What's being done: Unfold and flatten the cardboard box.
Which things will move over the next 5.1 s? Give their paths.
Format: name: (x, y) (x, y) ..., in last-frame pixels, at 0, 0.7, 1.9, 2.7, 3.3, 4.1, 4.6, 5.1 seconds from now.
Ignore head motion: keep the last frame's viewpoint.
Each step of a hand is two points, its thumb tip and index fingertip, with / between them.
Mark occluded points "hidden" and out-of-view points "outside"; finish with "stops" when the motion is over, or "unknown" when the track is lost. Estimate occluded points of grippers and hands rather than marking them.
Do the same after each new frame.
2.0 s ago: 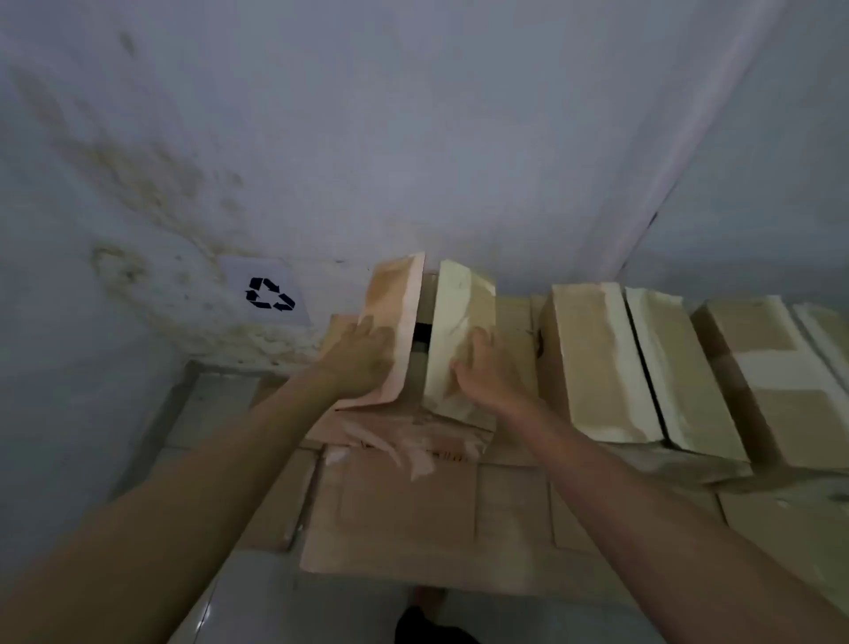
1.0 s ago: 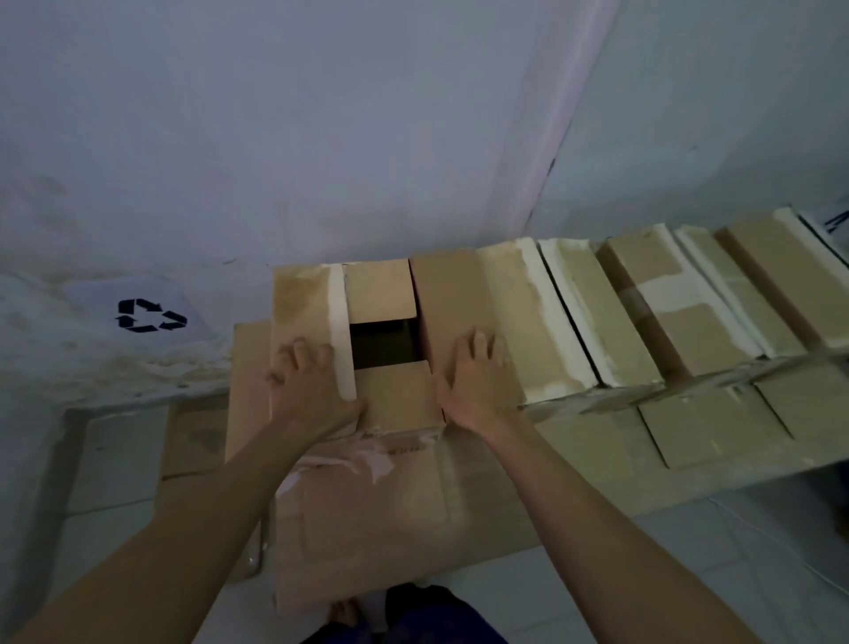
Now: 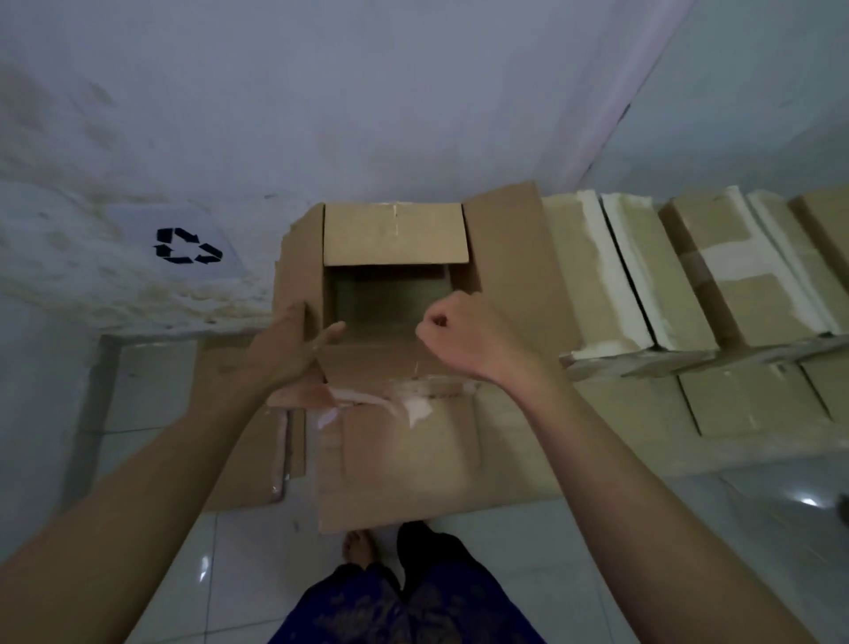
cardboard box with large white label: (395, 305) (403, 310) (410, 278) (374, 291) (358, 239) (400, 354) (408, 405) (403, 387)
left hand: (341, 325)/(313, 322) (380, 272)/(363, 244) (453, 202)/(434, 181) (452, 276)/(439, 287) (294, 177)/(310, 210) (315, 347)/(342, 359) (285, 418)/(296, 397) (298, 459)/(298, 441)
right hand: (425, 324)/(443, 355) (437, 302)/(451, 261) (492, 237)/(511, 204) (499, 272)/(515, 237) (479, 275)/(481, 264) (444, 421)/(461, 405) (521, 426)/(653, 438) (419, 532)/(393, 464)

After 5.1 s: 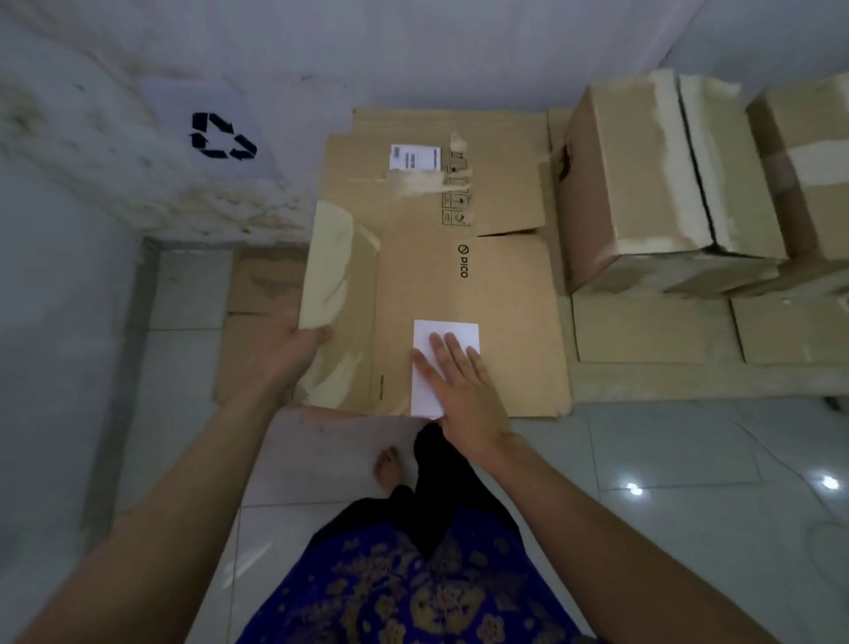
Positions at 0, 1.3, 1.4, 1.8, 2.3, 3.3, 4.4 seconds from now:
cardboard box with large white label: (438, 272) (427, 270) (424, 270) (341, 267) (102, 280) (246, 311) (276, 317)
left hand: (331, 327)/(330, 313) (342, 206)/(322, 216) (338, 203)/(322, 211) (210, 193)/(209, 182) outside (185, 286)/(189, 277) (246, 309)/(242, 296)
right hand: (443, 417)/(422, 350) (489, 244)/(531, 218) (499, 228)/(528, 207) (434, 202)/(458, 173) (207, 233)/(217, 171) (286, 287)/(286, 266) (295, 315)/(309, 292)

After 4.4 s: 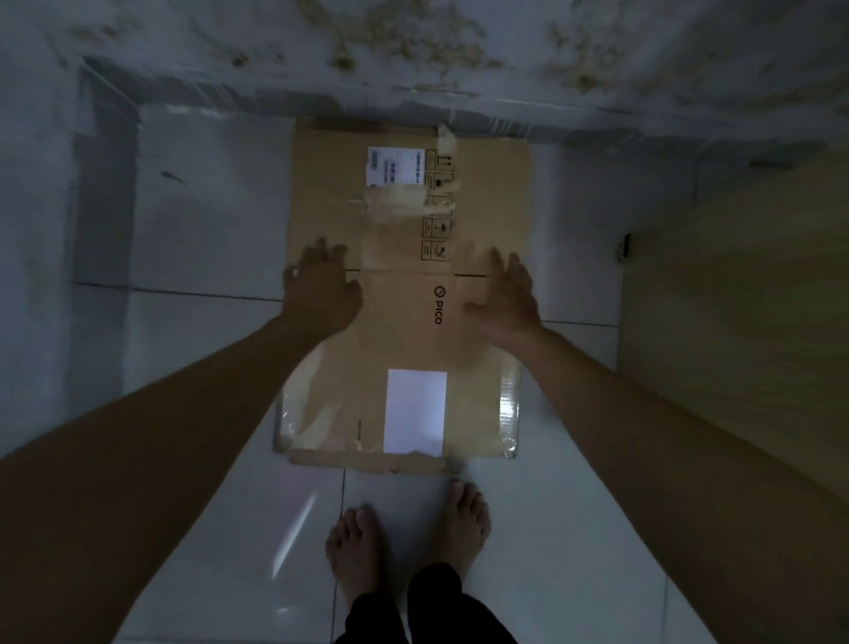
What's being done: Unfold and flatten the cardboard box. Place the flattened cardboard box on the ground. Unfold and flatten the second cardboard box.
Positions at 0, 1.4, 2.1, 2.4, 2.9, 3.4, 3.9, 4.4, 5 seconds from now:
cardboard box with large white label: (405, 292) (500, 395) stops

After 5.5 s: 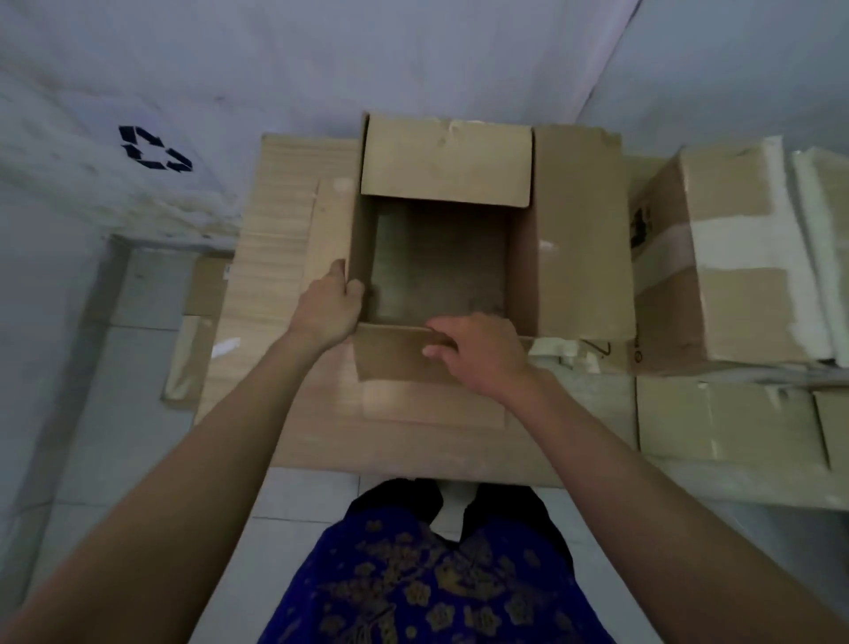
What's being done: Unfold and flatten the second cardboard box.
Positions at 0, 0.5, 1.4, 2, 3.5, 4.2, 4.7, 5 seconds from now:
cardboard box with hazard mark: (444, 252) (443, 253) (446, 242) (420, 241) (391, 286) (418, 290) (395, 340) (384, 320)
left hand: (353, 279)/(347, 278) (442, 256)/(454, 244) (522, 192)/(488, 154) (520, 238)/(508, 203) (307, 331)/(324, 294) (256, 303)/(278, 338) (275, 428)/(288, 430) (284, 382)/(259, 355)
right hand: (422, 349)/(424, 331) (512, 269)/(556, 189) (572, 225)/(550, 225) (565, 262)/(550, 284) (434, 291)/(458, 277) (439, 386)/(403, 311) (431, 471)/(409, 414) (415, 407)/(410, 375)

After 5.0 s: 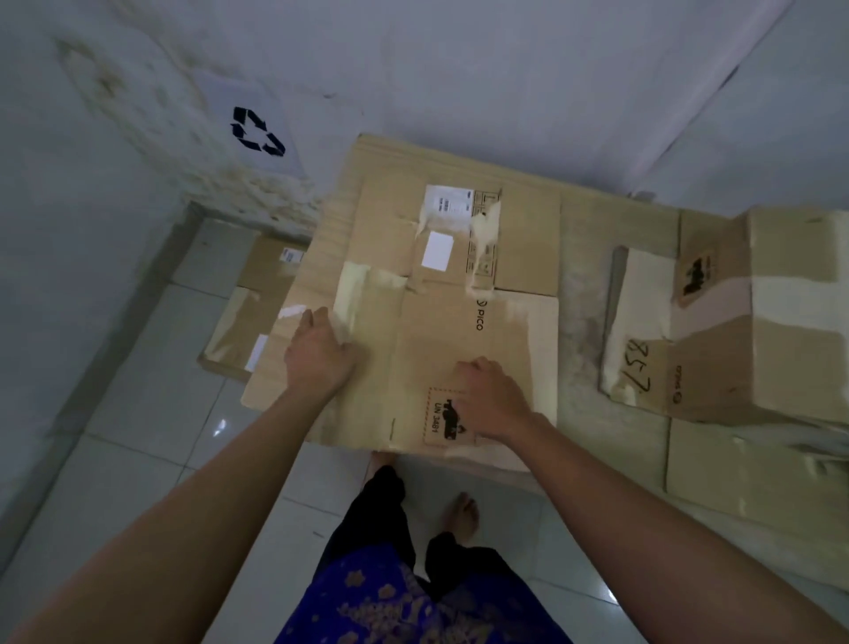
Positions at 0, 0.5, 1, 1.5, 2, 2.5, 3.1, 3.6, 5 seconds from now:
cardboard box with hazard mark: (444, 312) (442, 312) (441, 307) (433, 354) (330, 308) (44, 259) (47, 199) (200, 248) (249, 266)
left hand: (348, 347)/(328, 320) (392, 284)/(378, 253) (395, 280)/(353, 228) (366, 284)/(351, 241) (220, 201)/(185, 135) outside outside (150, 209)/(160, 209) (241, 251)/(253, 240)
right hand: (458, 397)/(456, 369) (480, 299)/(504, 282) (491, 292)/(555, 277) (522, 332)/(546, 309) (480, 245)/(492, 223) (225, 200)/(240, 175) (154, 175)/(165, 165) (250, 233)/(258, 228) (258, 267)/(266, 241)

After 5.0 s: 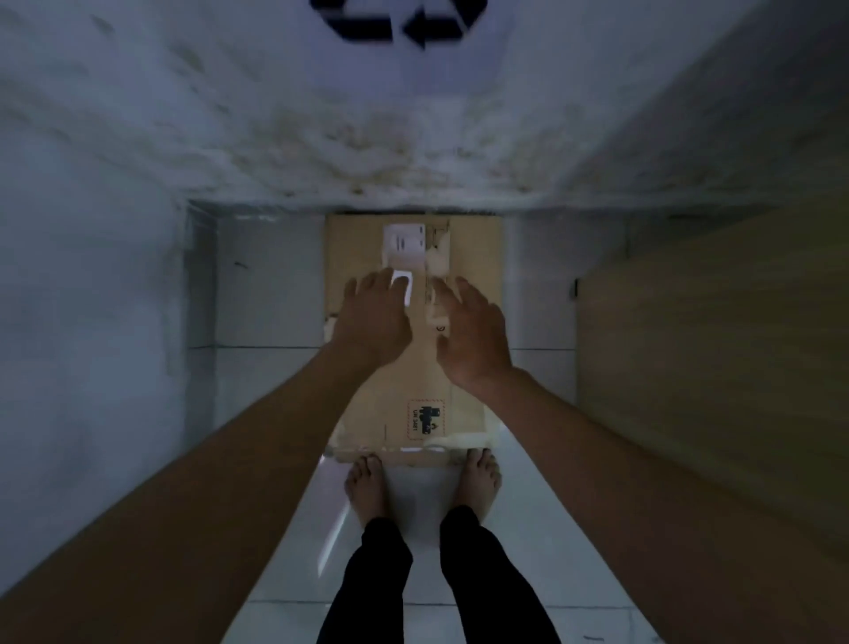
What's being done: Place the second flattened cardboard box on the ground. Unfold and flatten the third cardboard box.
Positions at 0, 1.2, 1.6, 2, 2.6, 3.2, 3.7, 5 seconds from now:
cardboard box with hazard mark: (414, 332) (453, 412) (453, 412) (453, 412) (453, 412) hidden hidden hidden

